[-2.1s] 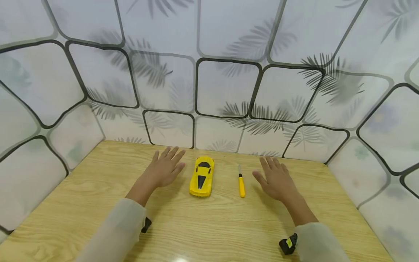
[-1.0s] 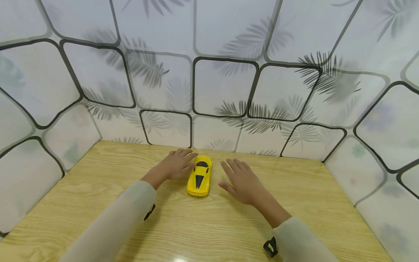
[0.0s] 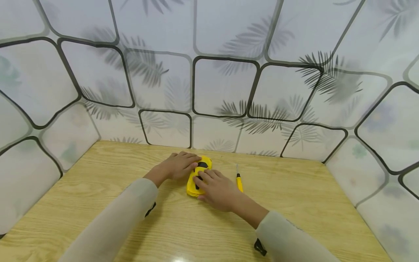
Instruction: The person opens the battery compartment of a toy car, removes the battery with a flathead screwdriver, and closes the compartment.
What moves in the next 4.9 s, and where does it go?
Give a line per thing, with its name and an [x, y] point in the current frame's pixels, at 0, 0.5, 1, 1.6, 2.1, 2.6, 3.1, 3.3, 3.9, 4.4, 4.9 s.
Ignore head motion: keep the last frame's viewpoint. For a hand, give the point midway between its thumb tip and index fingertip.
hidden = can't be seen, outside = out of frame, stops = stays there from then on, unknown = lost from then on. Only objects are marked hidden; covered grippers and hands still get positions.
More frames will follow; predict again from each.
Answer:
left hand: [199, 161] [198, 161] [194, 163] [188, 169] [193, 167] [192, 170] [191, 174] [191, 175] [191, 174] [190, 175] [186, 182]
right hand: [195, 188] [196, 188] [203, 187] [208, 186] [203, 182] [204, 181] [208, 177] [207, 177] [207, 179] [206, 180] [205, 184]

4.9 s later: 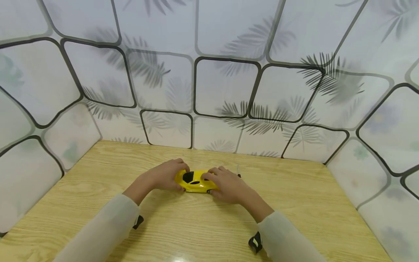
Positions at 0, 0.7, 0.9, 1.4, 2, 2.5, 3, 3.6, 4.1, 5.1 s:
left hand: [187, 182] [183, 188] [183, 188] [183, 186] [181, 181] [179, 177] [180, 168] [182, 165] [177, 165] [174, 169]
right hand: [206, 185] [203, 189] [203, 189] [204, 184] [206, 180] [208, 175] [211, 170] [214, 170] stops

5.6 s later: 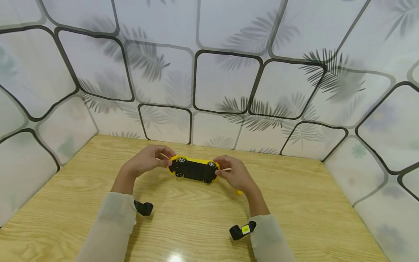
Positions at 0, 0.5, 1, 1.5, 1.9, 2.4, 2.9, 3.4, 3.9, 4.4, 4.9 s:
right hand: [214, 166] [214, 166] [215, 168] [215, 171] [215, 171] [216, 173] [216, 170] [213, 167] [204, 169] [204, 175] [203, 177]

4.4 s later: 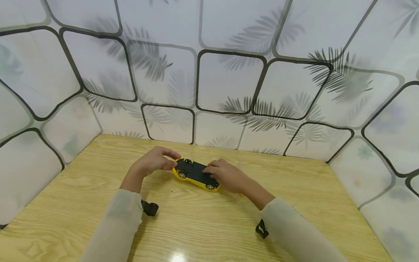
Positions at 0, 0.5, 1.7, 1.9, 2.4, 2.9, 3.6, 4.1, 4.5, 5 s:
yellow toy car: [196, 174] [196, 175] [195, 177] [195, 177] [197, 178] [196, 179] [196, 180] [200, 187] stops
black battery cover: [198, 173] [197, 175] [195, 177] [195, 177] [195, 179] [195, 179] [194, 181] [199, 187] stops
left hand: [179, 161] [181, 158] [190, 152] [190, 159] [189, 170] [191, 171] [191, 174] [195, 179] [198, 177] [197, 167]
right hand: [207, 175] [206, 178] [199, 183] [199, 184] [197, 187] [195, 194] [195, 194] [199, 202] stops

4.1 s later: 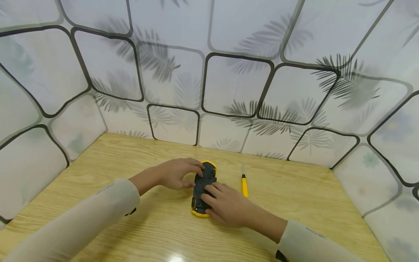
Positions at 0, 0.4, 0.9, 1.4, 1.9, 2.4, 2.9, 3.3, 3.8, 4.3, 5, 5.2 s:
left hand: [199, 181] [202, 179] [201, 169] [199, 171] stops
right hand: [203, 204] [204, 206] [204, 206] [204, 205] [204, 205] [202, 205] [202, 199] [206, 185] stops

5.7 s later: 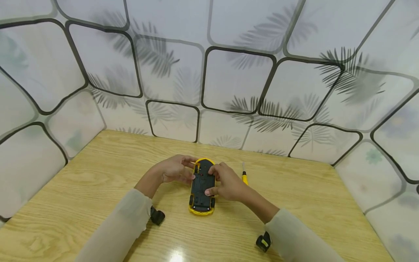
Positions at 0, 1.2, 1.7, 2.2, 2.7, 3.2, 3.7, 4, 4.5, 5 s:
black battery cover: [204, 186] [204, 185] [204, 183] [204, 182] [204, 180] [209, 172] [224, 164] [228, 162] [227, 163] [227, 166]
right hand: [207, 183] [207, 183] [208, 181] [210, 175] [211, 173] [219, 166] [232, 157] [235, 155] [233, 155] [231, 158]

